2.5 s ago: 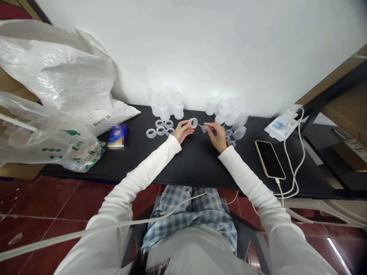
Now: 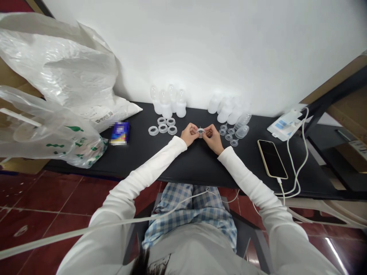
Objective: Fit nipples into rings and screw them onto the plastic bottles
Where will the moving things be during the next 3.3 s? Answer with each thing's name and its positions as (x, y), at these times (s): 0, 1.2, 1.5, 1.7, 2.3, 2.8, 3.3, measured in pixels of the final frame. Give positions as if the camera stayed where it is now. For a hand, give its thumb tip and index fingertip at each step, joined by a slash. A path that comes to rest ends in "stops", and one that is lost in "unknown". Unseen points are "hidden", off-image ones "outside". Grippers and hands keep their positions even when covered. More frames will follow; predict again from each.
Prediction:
translucent screw ring: (201, 133) (219, 124) (216, 123) (214, 122) (207, 128) stops
clear silicone nipple: (201, 131) (224, 126) (221, 125) (218, 124) (212, 129) stops
frosted plastic bottle: (213, 105) (213, 106) (203, 119) (197, 126) stops
left hand: (201, 134)/(196, 131) (215, 111)/(209, 106) (200, 124)/(197, 118) (192, 128)/(187, 119) (191, 117)/(183, 122) (192, 117)/(183, 124) (193, 118)/(189, 124)
right hand: (200, 131)/(205, 132) (223, 120)/(226, 124) unknown

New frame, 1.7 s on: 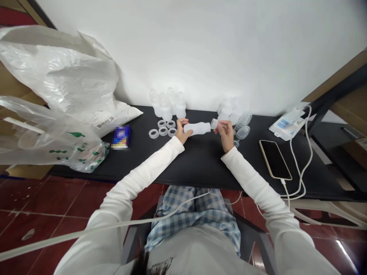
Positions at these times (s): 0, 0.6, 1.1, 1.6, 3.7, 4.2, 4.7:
translucent screw ring: (214, 124) (207, 130) (207, 130) (208, 128) (208, 132) (210, 132) (207, 132)
clear silicone nipple: (218, 125) (212, 130) (213, 130) (213, 128) hidden (214, 132) (212, 133)
left hand: (193, 130)/(187, 121) (191, 119)/(184, 124) (191, 119)/(183, 126) (193, 120)/(189, 126) (191, 119)/(191, 130) (194, 126)/(192, 126) (192, 123)/(188, 128)
right hand: (218, 124)/(219, 123) (210, 131)/(210, 127) (213, 132)/(212, 136) (211, 130)/(210, 126) (211, 134)/(207, 135) (212, 131)/(208, 128) (206, 138)/(206, 128)

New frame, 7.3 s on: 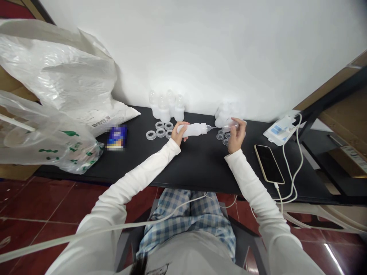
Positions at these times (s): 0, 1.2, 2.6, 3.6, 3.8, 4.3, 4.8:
translucent screw ring: (204, 128) (211, 139) (177, 108) stops
frosted plastic bottle: (191, 130) (198, 138) (177, 117) stops
clear dome cap: (233, 125) (215, 139) (177, 102) stops
translucent screw ring: (169, 126) (169, 126) hidden (196, 133) (199, 131) (202, 135) (199, 137)
clear silicone nipple: hidden hidden (218, 136) (210, 132) (207, 133) (204, 135) (199, 137)
left hand: (187, 124)/(188, 125) (200, 138)/(195, 131) (179, 121)/(173, 117) (197, 133)/(193, 129) (196, 128)/(195, 130) (202, 132)/(198, 133) (202, 135)/(196, 135)
right hand: (234, 125)/(232, 118) (217, 132)/(217, 137) (218, 136)/(216, 128) (211, 130)/(211, 127) (208, 131)/(208, 128) (203, 133)/(205, 134) (201, 134)/(200, 134)

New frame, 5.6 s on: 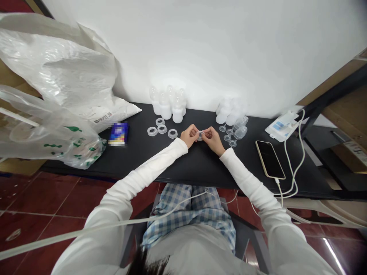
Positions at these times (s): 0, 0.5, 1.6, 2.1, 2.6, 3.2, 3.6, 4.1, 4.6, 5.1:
translucent screw ring: (200, 135) (200, 132) (200, 134) (202, 134) (212, 125) (228, 120) (214, 125) (208, 127) (206, 132) (205, 132)
clear silicone nipple: (200, 134) (200, 131) (200, 133) (202, 133) (213, 124) (234, 122) (218, 125) (214, 127) (211, 133) (211, 133)
frosted plastic bottle: (221, 116) (221, 116) (221, 116) (221, 116) (221, 116) (218, 114) (197, 127) (194, 128) (193, 131) (193, 131)
left hand: (201, 134)/(197, 134) (200, 134)/(196, 130) (200, 136)/(197, 132) (203, 132)/(199, 130) (209, 126)/(207, 122) (221, 116)/(215, 110) (200, 133)/(199, 121) (199, 130)/(195, 123) (193, 123)/(193, 127) (194, 122)/(194, 126)
right hand: (200, 133)/(203, 133) (201, 132)/(203, 130) (199, 132)/(205, 132) (201, 129)/(206, 130) (214, 122)/(213, 123) (234, 115)/(235, 119) (217, 121)/(217, 123) (211, 131)/(211, 124) (208, 130)/(208, 134) (204, 138)/(205, 128)

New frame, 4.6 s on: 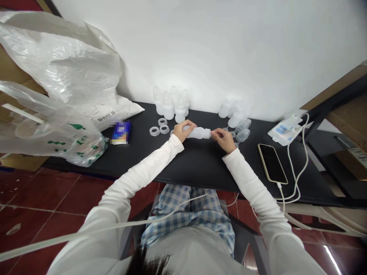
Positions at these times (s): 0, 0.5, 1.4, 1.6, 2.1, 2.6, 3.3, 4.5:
translucent screw ring: (208, 134) (207, 134) (212, 130) (211, 128) (209, 125) (213, 130) (215, 137) (145, 106)
clear silicone nipple: (213, 134) (213, 135) (217, 131) (216, 128) (215, 124) (219, 130) hidden hidden
frosted plastic bottle: (195, 132) (195, 132) (201, 130) (201, 129) (198, 127) (200, 132) (202, 137) (150, 113)
clear dome cap: (247, 123) (247, 123) (247, 123) (249, 123) (256, 119) (222, 129) (220, 137) (141, 99)
left hand: (195, 124)/(195, 128) (196, 124)/(196, 127) (197, 133)/(204, 128) (198, 132)/(203, 126) (198, 131)/(200, 122) (202, 137)/(203, 125) (206, 142)/(208, 130) (150, 112)/(142, 108)
right hand: (210, 131)/(209, 136) (206, 139)/(207, 129) (231, 120)/(227, 123) (245, 119)/(247, 116) (256, 117)/(260, 111) (223, 127)/(221, 125) (224, 131)/(219, 134) (221, 132)/(221, 131)

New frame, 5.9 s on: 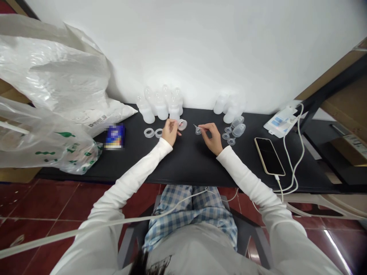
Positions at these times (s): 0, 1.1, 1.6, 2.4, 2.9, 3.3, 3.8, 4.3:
translucent screw ring: (182, 125) (199, 131) (198, 135) (199, 133) (198, 132) (200, 133) (202, 129) (215, 122)
clear silicone nipple: (198, 130) (199, 131) (198, 134) (199, 132) (199, 131) (200, 131) (203, 126) (219, 122)
left hand: (178, 120)/(177, 124) (201, 131)/(196, 130) (201, 132)/(196, 132) (200, 133)/(194, 131) (200, 132)/(195, 130) (202, 133)/(196, 131) (203, 127)/(199, 125) (211, 119)/(211, 113)
right hand: (203, 129)/(199, 127) (201, 130)/(199, 128) (198, 132)/(201, 134) (198, 132)/(201, 132) (199, 131)/(202, 130) (198, 132)/(204, 131) (199, 132)/(205, 128) (219, 119)/(218, 121)

